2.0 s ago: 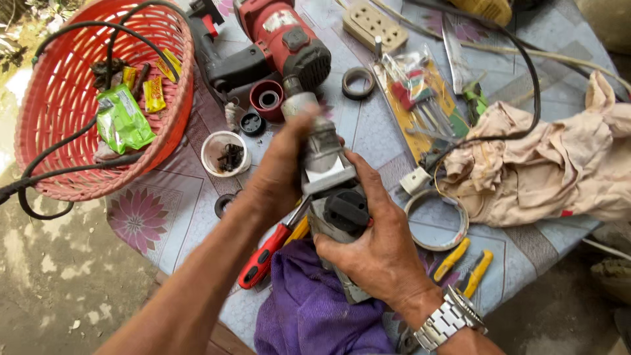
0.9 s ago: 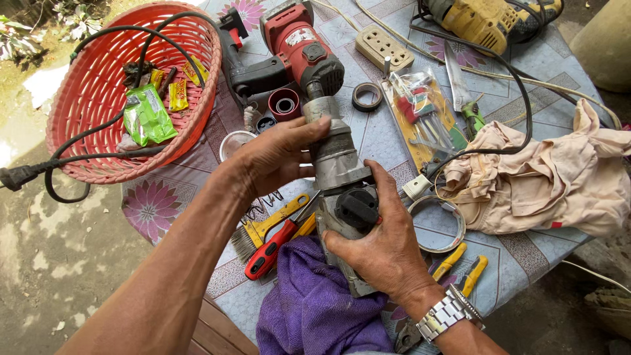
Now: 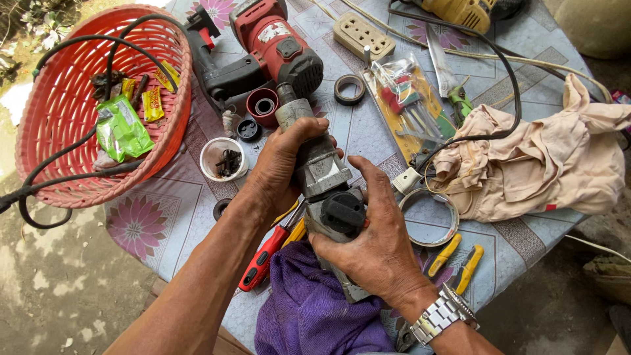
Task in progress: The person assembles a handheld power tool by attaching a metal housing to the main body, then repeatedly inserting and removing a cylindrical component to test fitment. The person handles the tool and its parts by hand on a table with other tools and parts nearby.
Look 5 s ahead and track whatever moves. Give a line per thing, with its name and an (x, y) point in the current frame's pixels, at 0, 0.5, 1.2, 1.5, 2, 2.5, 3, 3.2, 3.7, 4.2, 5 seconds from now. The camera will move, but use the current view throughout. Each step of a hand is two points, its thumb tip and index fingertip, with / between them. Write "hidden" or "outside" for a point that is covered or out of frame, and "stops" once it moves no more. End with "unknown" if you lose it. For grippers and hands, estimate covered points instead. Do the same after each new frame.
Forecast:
grey metal rotary hammer gearbox and barrel assembly: (326, 179) (326, 179) (325, 178) (322, 180) (315, 138) (336, 110) (351, 119) (354, 125) (364, 150) (367, 145) (368, 153)
left hand: (321, 122)/(324, 130) (319, 122)/(326, 130) (317, 123)/(321, 131) (319, 123)/(315, 130) (297, 56)/(308, 62) (341, 54)/(344, 50) (372, 79)/(370, 73) (383, 98)/(376, 64) (375, 135)/(382, 69) (374, 134)/(398, 83) (398, 155)/(409, 69)
right hand: (313, 237)/(351, 157) (311, 230)/(340, 156) (309, 226)/(340, 162) (304, 227)/(339, 161) (296, 192)/(338, 125) (313, 157)/(367, 99) (333, 179)/(385, 121) (326, 170)/(390, 91) (316, 179)/(363, 102) (336, 196)/(375, 122) (333, 193)/(374, 121)

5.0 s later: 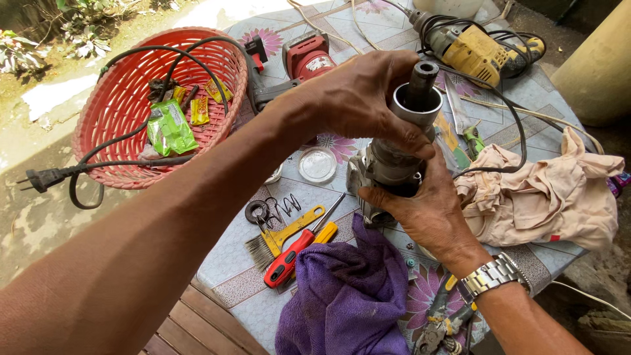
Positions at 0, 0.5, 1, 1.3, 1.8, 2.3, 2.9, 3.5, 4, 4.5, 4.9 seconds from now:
grey metal rotary hammer gearbox and barrel assembly: (396, 160) (399, 156) (398, 155) (400, 153) (394, 152) (400, 145) (391, 145) (393, 140) stops
left hand: (427, 156)/(435, 94) (396, 148)/(430, 105) (395, 146)/(424, 98) (399, 146)/(428, 103) (343, 93)/(363, 81) (343, 147)/(355, 146) (325, 118)/(344, 109) (324, 114)/(344, 103) (318, 129)/(338, 113) (313, 137)/(330, 118) (317, 140)/(336, 121)
right hand: (362, 193)/(399, 138) (362, 195)/(399, 151) (365, 192)/(396, 162) (366, 192)/(401, 156) (372, 191)/(417, 122) (365, 172)/(394, 129) (370, 181)/(388, 120) (362, 160)/(399, 116) (370, 165)/(392, 109) (394, 167)/(398, 129) (397, 165)/(400, 124)

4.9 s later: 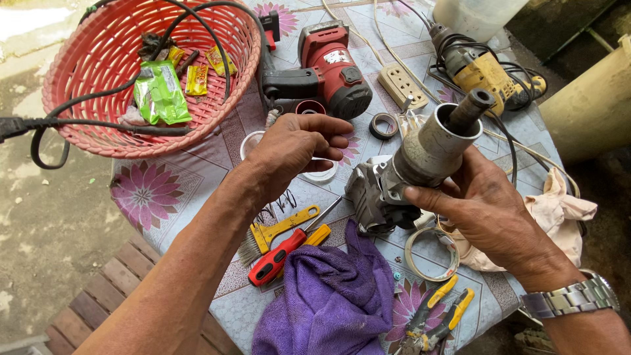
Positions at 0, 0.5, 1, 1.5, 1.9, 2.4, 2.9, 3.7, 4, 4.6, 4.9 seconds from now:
grey metal rotary hammer gearbox and barrel assembly: (414, 166) (408, 165) (417, 170) (411, 180) (412, 182) (410, 187) (409, 185) (414, 180) (402, 182) (403, 176) (403, 175)
left hand: (326, 146)/(349, 130) (341, 146)/(364, 131) (412, 140)/(417, 103) (434, 169)/(455, 128) (454, 171)/(444, 132) (446, 167)/(449, 140) (446, 168)/(448, 138) (534, 23)/(523, 26) unknown
right hand: (411, 195)/(418, 151) (407, 200)/(403, 151) (372, 182)/(426, 139) (396, 217)/(405, 165) (376, 216)/(412, 168) (375, 228)/(412, 183) (377, 225)/(414, 187) (375, 161)/(406, 123) (366, 165)/(388, 150) (372, 213)/(392, 151) (360, 210)/(383, 161)

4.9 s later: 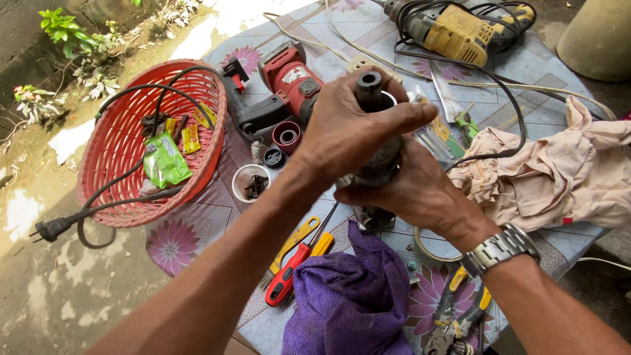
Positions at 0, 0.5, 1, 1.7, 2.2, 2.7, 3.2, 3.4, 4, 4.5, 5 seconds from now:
grey metal rotary hammer gearbox and barrel assembly: (375, 158) (375, 149) (377, 149) (378, 159) (378, 164) (380, 152) (387, 147) (387, 156) (388, 152) (378, 153) (375, 152)
left hand: (428, 111)/(406, 108) (409, 113)/(395, 112) (423, 132)/(396, 117) (414, 152)/(396, 132) (411, 166)/(398, 143) (414, 144)/(400, 113) (418, 143)/(405, 121) (419, 145)/(401, 124) (423, 146)/(405, 131) (417, 140)/(402, 128) (413, 137)/(397, 124)
right hand: (348, 202)/(363, 148) (345, 184)/(355, 158) (348, 183)/(356, 150) (348, 203)/(363, 174) (345, 202)/(367, 176) (349, 203)/(366, 182) (349, 204)/(367, 175) (354, 208)/(366, 181) (350, 202)/(367, 170) (344, 203)/(378, 148) (344, 200)/(378, 142)

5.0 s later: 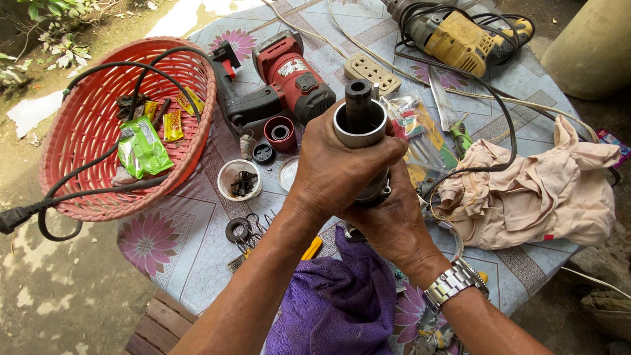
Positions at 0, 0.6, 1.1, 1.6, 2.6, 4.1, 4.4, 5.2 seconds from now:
left hand: (404, 145)/(387, 130) (400, 144)/(383, 130) (399, 148)/(384, 133) (400, 148)/(385, 133) (409, 153)/(391, 135) (412, 152)/(390, 133) (413, 153)/(393, 128) (417, 154)/(398, 131)

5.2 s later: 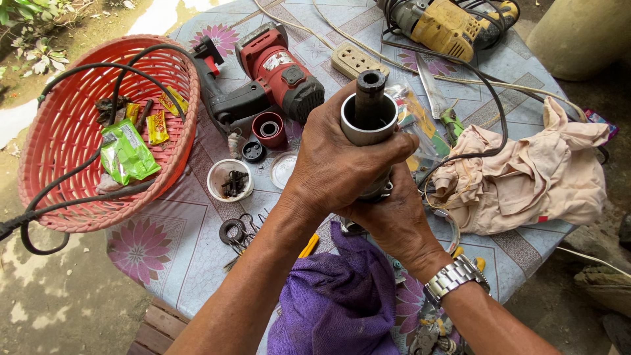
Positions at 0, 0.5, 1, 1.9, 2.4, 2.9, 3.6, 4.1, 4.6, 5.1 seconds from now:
grey metal rotary hammer gearbox and barrel assembly: (368, 153) (360, 152) (367, 159) (366, 157) (364, 162) (369, 154) (362, 158) (354, 156) (349, 129) (353, 132)
left hand: (413, 142)/(394, 120) (406, 139)/(387, 119) (413, 148)/(391, 123) (418, 153)/(387, 130) (330, 164)/(321, 137) (327, 164)/(324, 149) (346, 174)/(334, 140) (364, 126)/(353, 104) (364, 78)/(352, 74) (376, 86)/(355, 78)
right hand: (329, 204)/(363, 147) (327, 196)/(347, 138) (330, 198)/(340, 161) (331, 199)/(341, 152) (327, 205)/(345, 152) (331, 187)/(356, 134) (321, 188)/(345, 135) (322, 205)/(359, 142) (324, 192)/(366, 128) (328, 191)/(365, 131)

